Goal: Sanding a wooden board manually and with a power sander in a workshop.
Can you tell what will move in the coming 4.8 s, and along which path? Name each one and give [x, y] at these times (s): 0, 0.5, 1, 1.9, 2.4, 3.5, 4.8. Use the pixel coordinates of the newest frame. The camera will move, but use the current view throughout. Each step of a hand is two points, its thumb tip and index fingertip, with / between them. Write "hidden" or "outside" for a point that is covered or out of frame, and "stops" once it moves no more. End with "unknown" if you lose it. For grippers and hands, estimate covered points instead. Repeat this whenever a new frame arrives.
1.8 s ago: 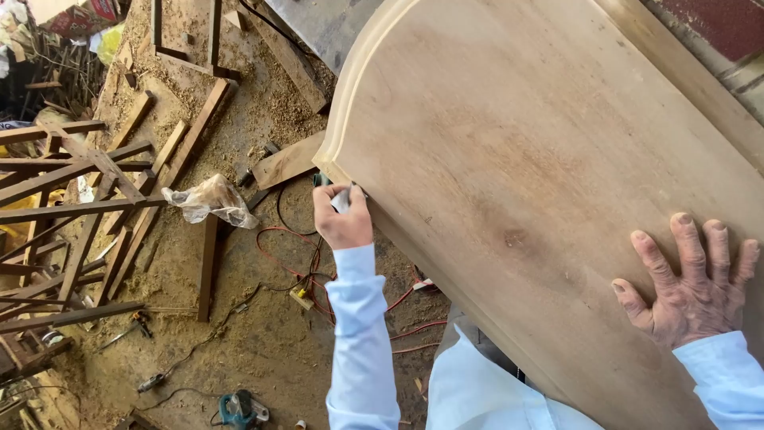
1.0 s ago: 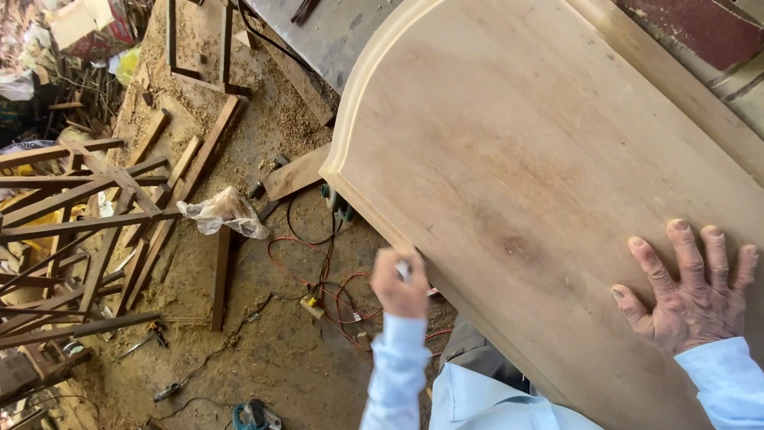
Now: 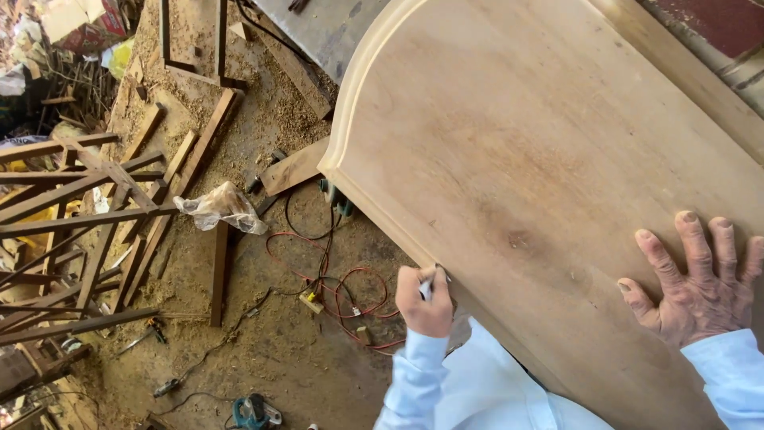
arched wooden panel: [559, 193] [556, 200] [558, 196] [596, 235] [612, 238] [609, 253] outside
small folded gray-blue sandpaper: [426, 288] [432, 300] [383, 250] [487, 330] [511, 367] [350, 165] hidden
left hand: [437, 269]/[433, 278] [447, 280]/[442, 289] [392, 230]/[390, 240] [492, 310]/[490, 328] [520, 352]/[512, 360] [363, 156]/[351, 163] outside
right hand: [621, 287]/[645, 230] [621, 286]/[643, 228] [621, 285]/[642, 226] [621, 271]/[644, 223] outside unknown

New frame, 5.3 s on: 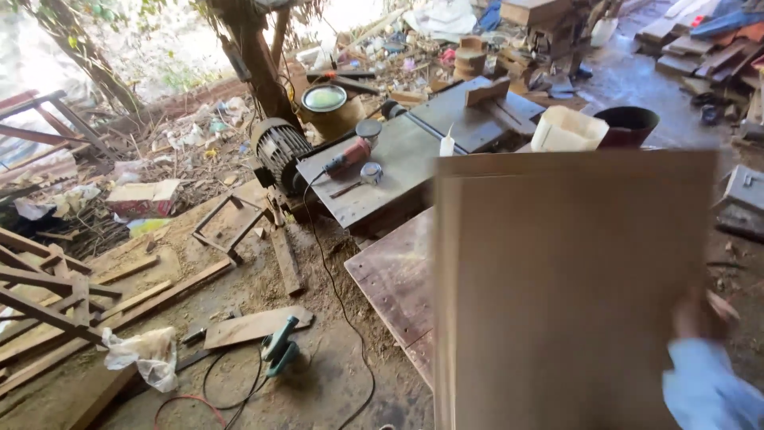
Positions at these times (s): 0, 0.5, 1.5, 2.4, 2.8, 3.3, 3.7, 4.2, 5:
arched wooden panel: [573, 293] [429, 336] [446, 312] [440, 299] stops
small folded gray-blue sandpaper: hidden outside [381, 376] [456, 302] [460, 305] [387, 287] [385, 287] stops
maroon sanding block: [465, 218] [465, 218] [465, 218] [438, 214] [353, 291] [384, 373] [362, 345] [367, 351] [357, 339]
right hand: [691, 298]/[689, 292] [458, 250]/[468, 263] [409, 288]/[414, 270] [465, 296]/[464, 294] [471, 293]/[470, 292] [395, 273]/[394, 272] [391, 273]/[391, 273] [387, 271]/[386, 271] [388, 271]/[385, 270]

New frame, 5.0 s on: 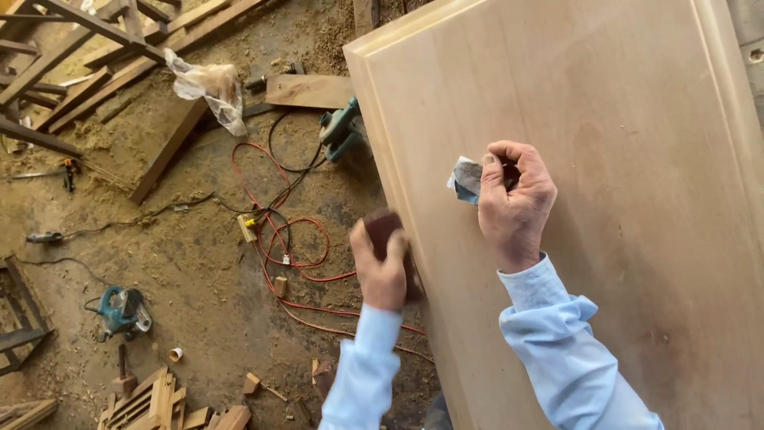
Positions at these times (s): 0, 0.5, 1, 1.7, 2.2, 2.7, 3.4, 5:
maroon sanding block: [392, 251] [379, 211] [390, 254] [398, 269] [426, 333] [433, 319] [362, 145] outside
left hand: [402, 231]/[375, 215] [387, 189]/[365, 176] [399, 235]/[375, 221] [404, 249]/[379, 232] [435, 320]/[403, 298] [444, 325]/[428, 291] [373, 130]/[362, 106] [451, 426]/[443, 405]

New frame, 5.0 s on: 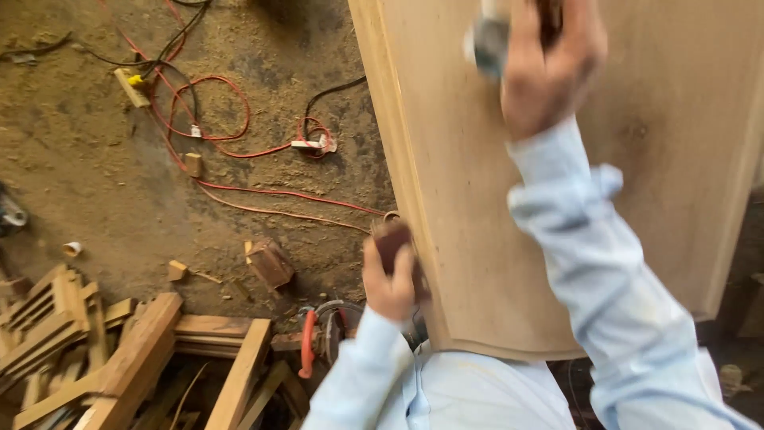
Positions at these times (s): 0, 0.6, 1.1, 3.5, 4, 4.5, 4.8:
small folded gray-blue sandpaper: hidden [498, 108] [497, 97] hidden hidden hidden [543, 230]
maroon sanding block: [400, 257] [407, 272] [412, 266] [434, 330] [423, 303] [349, 383] [465, 377]
left hand: [407, 248]/[398, 232] [410, 255]/[388, 232] [418, 259]/[405, 238] [448, 343]/[438, 316] [437, 319]/[428, 295] [372, 387]/[338, 371] [454, 381]/[461, 369]

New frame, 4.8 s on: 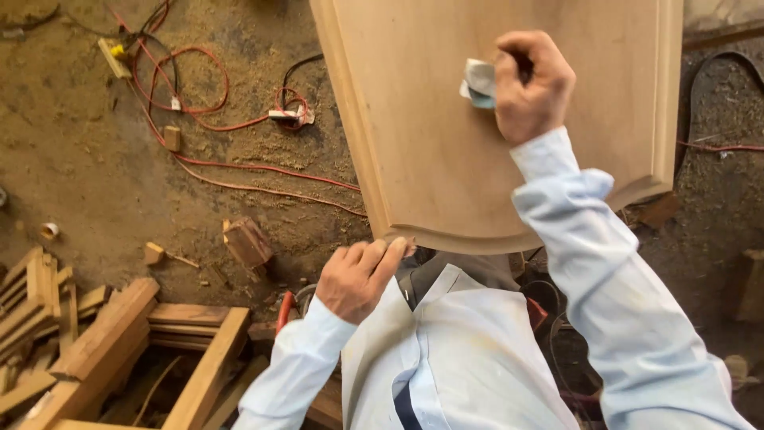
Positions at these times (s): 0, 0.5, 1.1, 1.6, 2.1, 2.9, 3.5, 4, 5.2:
small folded gray-blue sandpaper: [479, 84] [476, 54] [477, 53] [382, 293] [324, 280] [348, 148] [356, 196] [381, 218] [366, 185]
maroon sanding block: [403, 248] [403, 240] [467, 324] [365, 258] [365, 266] outside outside outside outside
left hand: [393, 254]/[399, 239] [410, 237]/[395, 234] [457, 312]/[458, 304] [343, 289]/[333, 254] [331, 281]/[334, 277] [357, 143]/[351, 163] [365, 167]/[349, 194] [371, 195]/[364, 210] [357, 145]/[345, 162]
right hand: [507, 50]/[500, 47] [503, 21]/[498, 21] [505, 23]/[499, 22] [367, 265]/[363, 258] [371, 264]/[365, 250] outside outside outside outside

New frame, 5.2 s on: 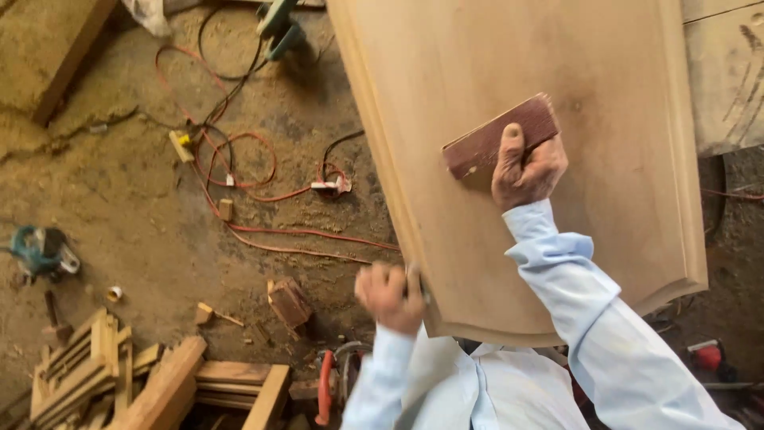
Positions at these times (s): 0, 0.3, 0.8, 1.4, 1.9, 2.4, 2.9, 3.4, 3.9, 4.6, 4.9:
small folded gray-blue sandpaper: [418, 287] [386, 168] [392, 172] [413, 255] [351, 64] [346, 66] [371, 119] [365, 76] [398, 195] [372, 146] [359, 122]
maroon sanding block: [500, 136] [504, 137] [504, 139] [502, 136] [501, 147] [501, 154] [507, 161] [504, 147] [438, 215] [349, 194] [339, 169]
left hand: [409, 252]/[398, 266] [379, 154]/[372, 181] [387, 161]/[380, 187] [407, 227]/[400, 244] [347, 42]/[338, 71] [346, 53]/[337, 82] [366, 103]/[357, 125] [362, 82]/[360, 85] [400, 190]/[389, 196] [337, 156]/[361, 147] [349, 179]/[349, 144]
right hand: [521, 128]/[521, 132] [521, 131]/[524, 134] [517, 131]/[526, 126] [520, 121]/[522, 125] [516, 138]/[518, 144] [517, 146]/[520, 160] [525, 153]/[530, 158] [520, 135]/[522, 144] [458, 177]/[452, 172] [359, 167]/[355, 179] [339, 143]/[356, 148]

